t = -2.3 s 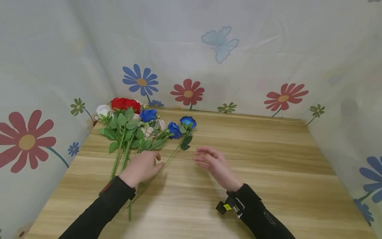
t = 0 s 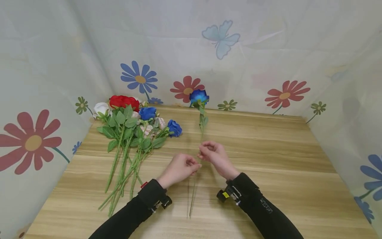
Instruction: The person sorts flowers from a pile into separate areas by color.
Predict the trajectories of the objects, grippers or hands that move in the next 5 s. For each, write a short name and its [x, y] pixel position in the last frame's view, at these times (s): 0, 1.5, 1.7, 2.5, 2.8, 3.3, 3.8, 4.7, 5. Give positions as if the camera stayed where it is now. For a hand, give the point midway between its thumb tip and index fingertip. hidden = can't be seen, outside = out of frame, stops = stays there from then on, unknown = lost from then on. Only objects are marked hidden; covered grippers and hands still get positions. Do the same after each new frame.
two-tone blue rose with thin stem: [202, 121] [269, 134] [279, 135] [293, 138] [298, 139] [297, 139] stops
left hand: [202, 166] [227, 158] [232, 160] [238, 164] [238, 165] [237, 165] [232, 162] [204, 150] [191, 149]
right hand: [202, 146] [275, 155] [285, 156] unknown

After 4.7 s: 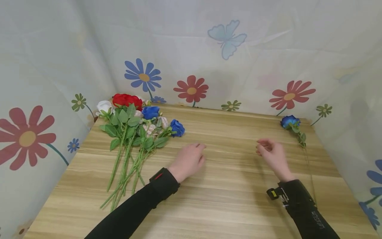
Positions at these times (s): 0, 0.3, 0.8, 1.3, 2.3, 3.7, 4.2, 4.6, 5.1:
solid blue rose with green stem: [147, 129] [147, 129] [147, 129] [147, 129] [147, 129] [149, 129] [157, 122] [174, 115] [188, 113]
left hand: [207, 150] [194, 150] [167, 151] [148, 159] [142, 174] [151, 166] [159, 158] [176, 148] [190, 144]
right hand: [258, 143] [243, 145] [215, 140] [193, 144] [187, 149] [192, 152] [198, 154] [201, 158] [199, 164]

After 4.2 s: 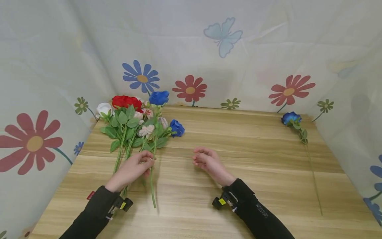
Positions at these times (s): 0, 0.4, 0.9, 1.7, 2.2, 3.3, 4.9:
solid blue rose with green stem: [156, 123] [172, 115] [186, 112] [193, 112] [199, 114] [236, 112] hidden
left hand: [159, 159] [175, 148] [190, 144] [199, 144] [201, 143] [217, 148] [232, 160]
right hand: [198, 153] [201, 158] [199, 163] [195, 168] [202, 167] [257, 160] unknown

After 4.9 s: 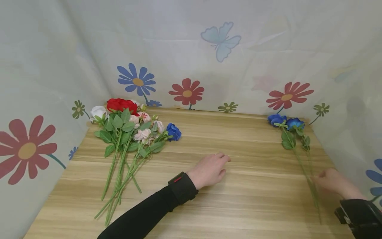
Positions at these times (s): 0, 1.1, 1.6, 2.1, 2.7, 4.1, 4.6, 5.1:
left hand: [230, 164] [228, 164] [227, 164] [225, 163] [216, 159] [144, 146] [120, 153] [120, 161]

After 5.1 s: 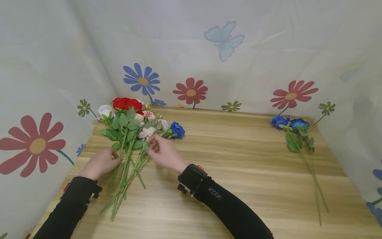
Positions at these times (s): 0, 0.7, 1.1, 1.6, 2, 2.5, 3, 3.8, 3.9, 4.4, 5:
large red rose: [127, 127] [126, 127] [126, 126] [127, 121] [128, 113] [137, 105] [145, 110] [142, 110] [140, 108] [137, 106] [132, 98]
left hand: [125, 158] [124, 159] [126, 158] [126, 154] [129, 150] [138, 148] [147, 150] [144, 150] [143, 150] [138, 148] [137, 144]
right hand: [154, 146] [157, 147] [160, 146] [164, 146] [169, 146] [173, 145] [160, 150] [157, 157] [158, 157] [163, 160] [167, 166]

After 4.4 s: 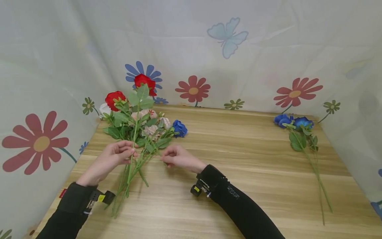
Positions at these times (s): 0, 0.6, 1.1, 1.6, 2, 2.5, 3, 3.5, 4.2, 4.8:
large red rose: [140, 105] [134, 97] [146, 94] [175, 96] [196, 101] [213, 110] [216, 115] [233, 119] [264, 129] [264, 139]
red rose with leafy stem: [129, 118] [132, 122] [122, 137] stops
left hand: [141, 147] [140, 143] [153, 140] [179, 138] [199, 141] [215, 149] [222, 150] [225, 149] [240, 154] [241, 156]
right hand: [166, 159] [169, 165] [175, 162] [195, 138] [211, 130] [213, 131] [218, 133] [235, 138] [266, 149] [270, 156]

